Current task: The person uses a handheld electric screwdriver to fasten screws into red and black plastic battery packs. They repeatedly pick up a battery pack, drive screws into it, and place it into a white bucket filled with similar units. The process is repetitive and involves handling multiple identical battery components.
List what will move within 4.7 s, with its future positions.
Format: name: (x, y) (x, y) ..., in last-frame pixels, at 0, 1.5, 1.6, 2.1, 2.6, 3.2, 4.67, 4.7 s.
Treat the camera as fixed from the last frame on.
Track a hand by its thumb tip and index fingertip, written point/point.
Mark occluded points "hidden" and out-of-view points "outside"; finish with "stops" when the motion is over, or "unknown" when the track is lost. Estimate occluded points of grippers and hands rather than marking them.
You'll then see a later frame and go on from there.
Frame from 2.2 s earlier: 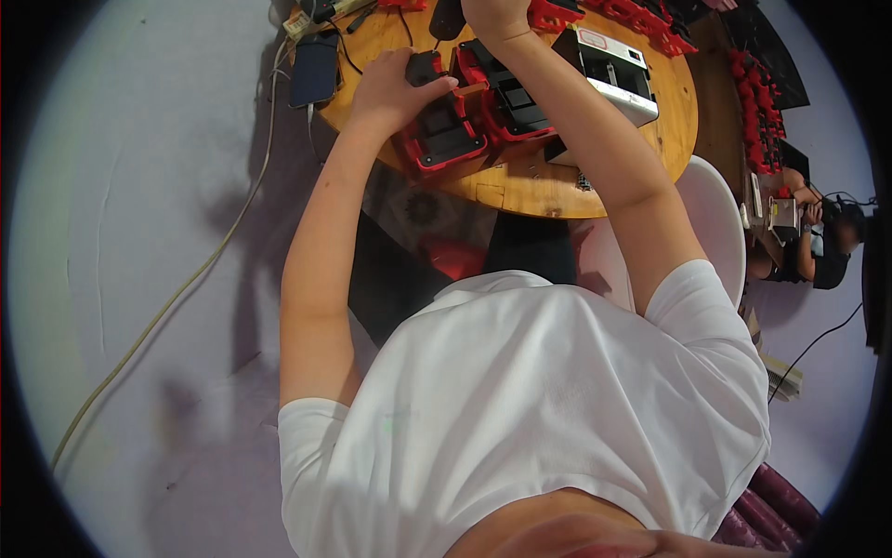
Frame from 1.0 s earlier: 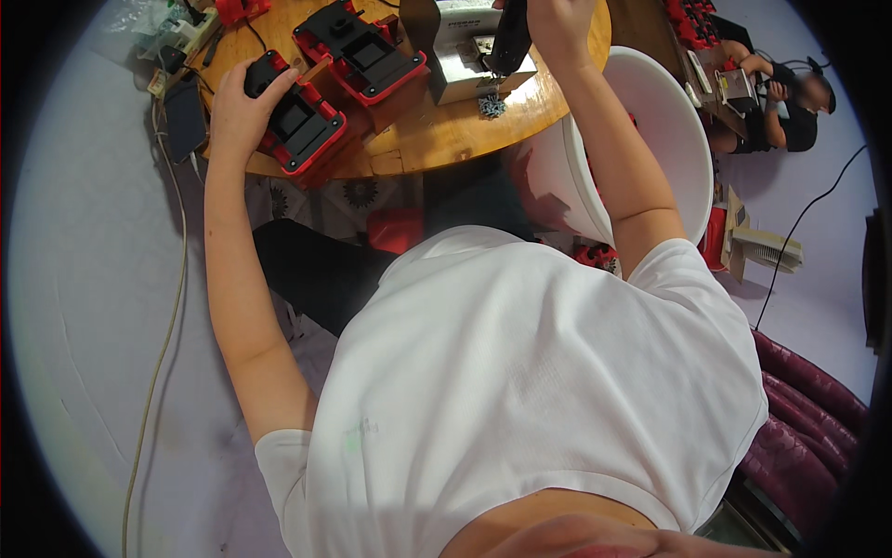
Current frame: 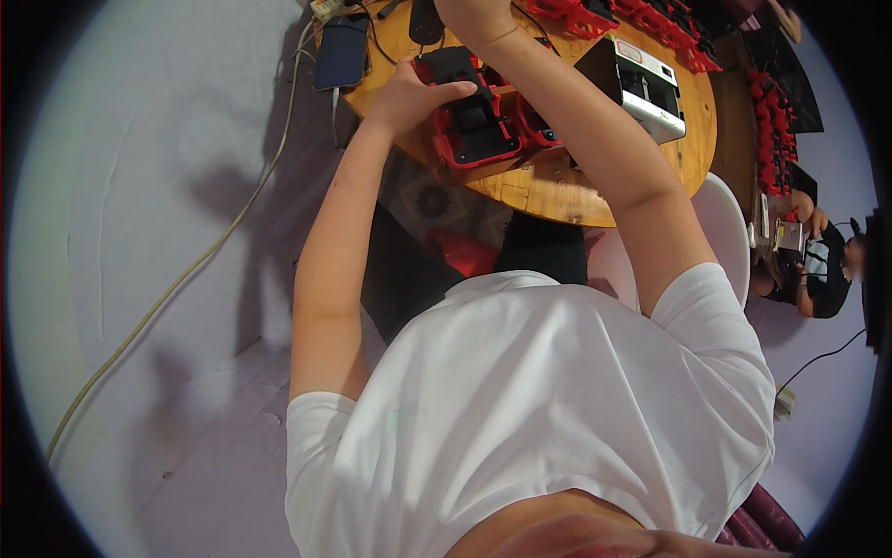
black electric screwdriver: (426, 20) (562, 116) (550, 110) (542, 85) (518, 153) (561, 114) (639, 118) (659, 117)
red and black battery pack: (466, 112) (466, 149) (460, 151) outside (761, 334) hidden hidden hidden
red and black battery pack: (535, 120) hidden hidden (568, 90) (773, 290) hidden hidden hidden
red and black battery pack: outside outside outside outside outside outside (453, 52) (461, 64)
left hand: (473, 91)/(420, 67) (520, 86)/(483, 83) (526, 99)/(489, 88) outside (818, 226)/(807, 205) outside (448, 77)/(431, 33) (452, 105)/(443, 65)
right hand: outside (541, 102)/(548, 87) (533, 97)/(546, 81) (535, 73)/(533, 70) (517, 72)/(521, 48) (551, 96)/(543, 90) (631, 102)/(622, 89) (662, 102)/(648, 84)

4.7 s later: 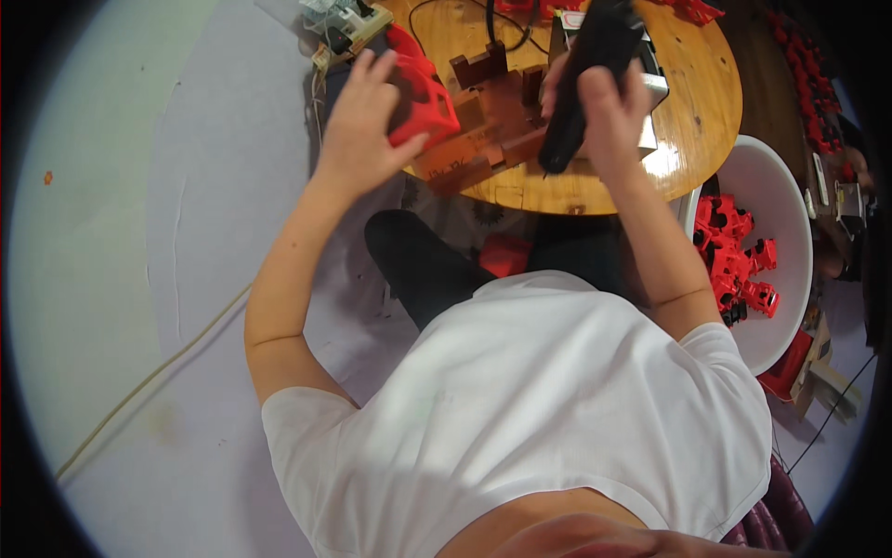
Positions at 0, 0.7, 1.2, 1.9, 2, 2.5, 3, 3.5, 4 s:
black electric screwdriver: (588, 81) (728, 129) (804, 151) (765, 147) (766, 154) (755, 161) (723, 154) (653, 125) (645, 134)
red and black battery pack: (414, 92) (428, 118) (441, 138) stops
red and black battery pack: outside outside outside (480, 31) (503, 68) (506, 79) (514, 90) (514, 106) (514, 106)
left hand: (418, 129)/(391, 101) (471, 165)/(441, 129) (506, 7)/outside (515, 80)/(493, 52) (535, 121)/(519, 93) (527, 108)/(525, 72) (539, 120)/(520, 83) (445, 79)/(420, 59) (456, 71)/(450, 44)
right hand: (576, 64)/(571, 50) (836, 176)/(746, 34) unknown

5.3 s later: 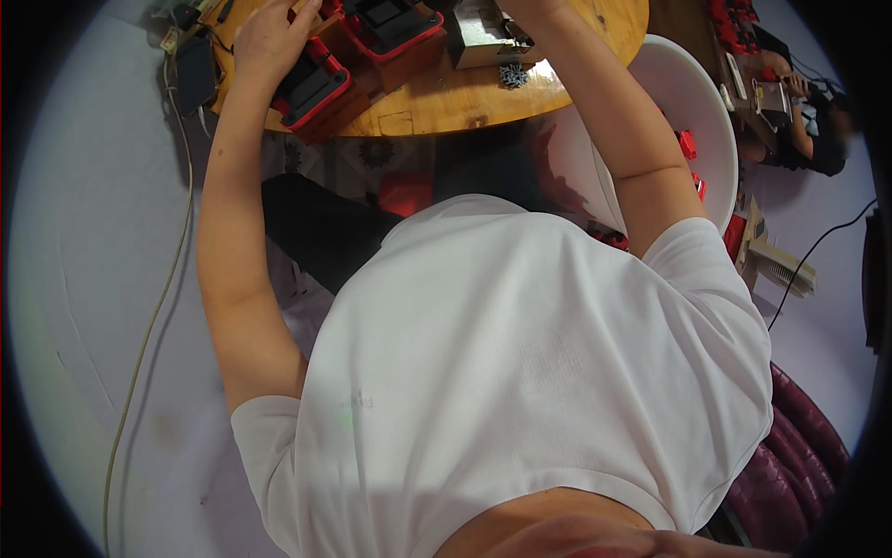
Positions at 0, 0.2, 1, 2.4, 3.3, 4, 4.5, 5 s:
black electric screwdriver: (540, 9) (537, 7) hidden (537, 16) (330, 37) (368, 23) (538, 9) (349, 45)

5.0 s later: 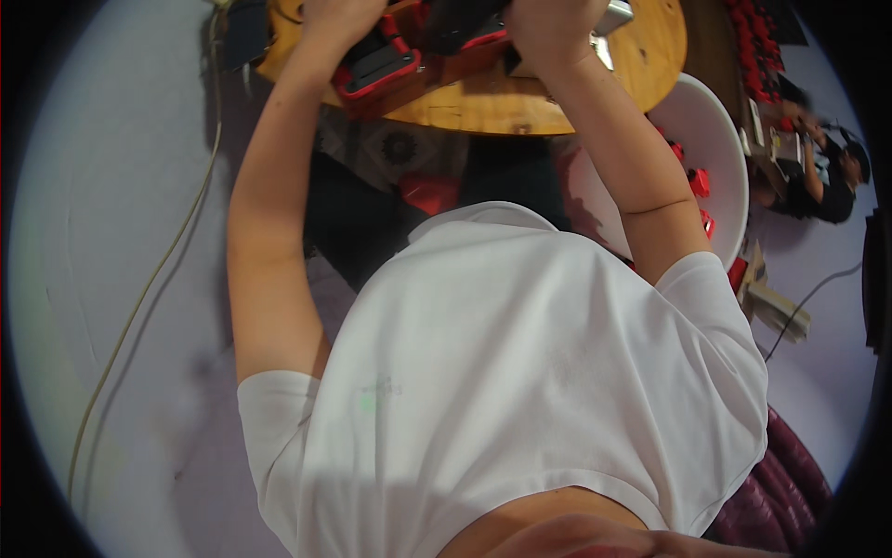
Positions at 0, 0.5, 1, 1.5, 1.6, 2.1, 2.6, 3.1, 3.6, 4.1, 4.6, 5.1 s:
black electric screwdriver: (460, 21) (336, 45) (438, 18) (606, 38) (600, 32) outside outside outside (608, 30) outside outside outside
left hand: outside outside outside outside outside outside outside outside outside (382, 6)/outside stops

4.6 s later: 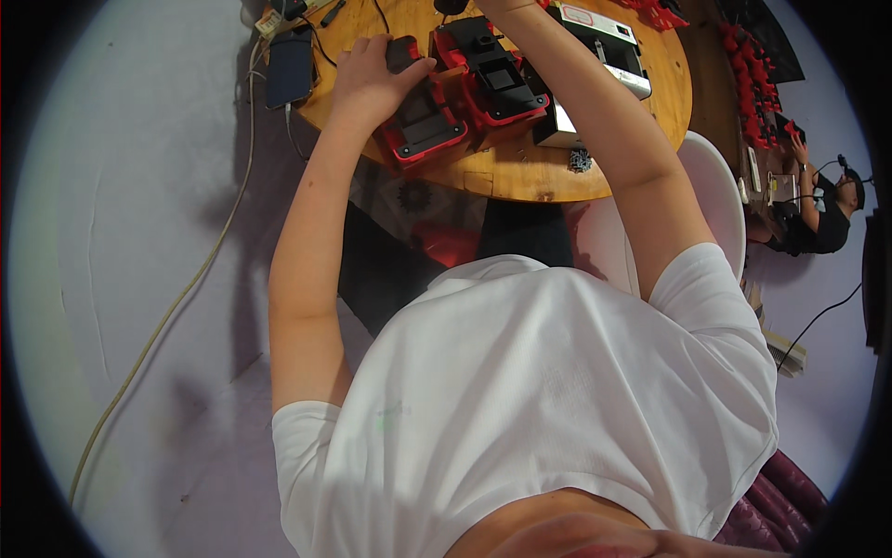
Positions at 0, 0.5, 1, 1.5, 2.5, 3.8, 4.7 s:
black electric screwdriver: (450, 6) (505, 33) (630, 109) (516, 36) (403, 17) hidden (343, 19)
left hand: (431, 64)/(383, 39) (428, 66)/(389, 39) (417, 61)/(378, 38) (427, 61)/(390, 36) (435, 65)/(386, 41) (407, 75)/(335, 34) (429, 80)/(370, 65)
right hand: outside outside (671, 57)/(672, 43) outside outside outside outside

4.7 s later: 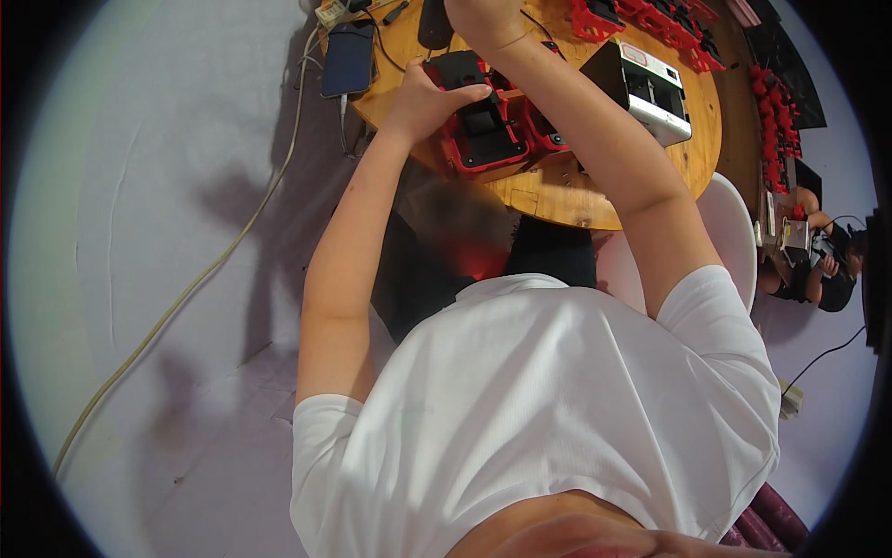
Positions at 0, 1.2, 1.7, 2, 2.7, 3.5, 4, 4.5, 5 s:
black electric screwdriver: (436, 22) (724, 97) (569, 121) (550, 95) (547, 88) (580, 120) (817, 248) (802, 251) (774, 232)
red and black battery pack: (475, 117) (475, 117) (479, 158) (461, 102) hidden hidden hidden hidden hidden
red and black battery pack: (541, 126) (556, 71) (544, 90) (586, 169) (778, 175) hidden hidden hidden hidden
red and black battery pack: (595, 17) (595, 17) (595, 17) (595, 17) (595, 17) (595, 17) (588, 10) outside (465, 90)
left hand: (493, 96)/(432, 72) (530, 8)/(482, 16) (521, 104)/(494, 120) (525, 60)/(506, 83) outside (555, 36)/(537, 56) (573, 17)/outside (550, 6)/outside (451, 147)/(443, 123)
right hand: outside (745, 66)/(721, 60) (566, 99)/(560, 82) (543, 79)/(541, 74) (543, 77)/(541, 80) (576, 96)/(563, 90) (830, 313)/(833, 216) (815, 298)/(801, 207) (813, 299)/(804, 176)

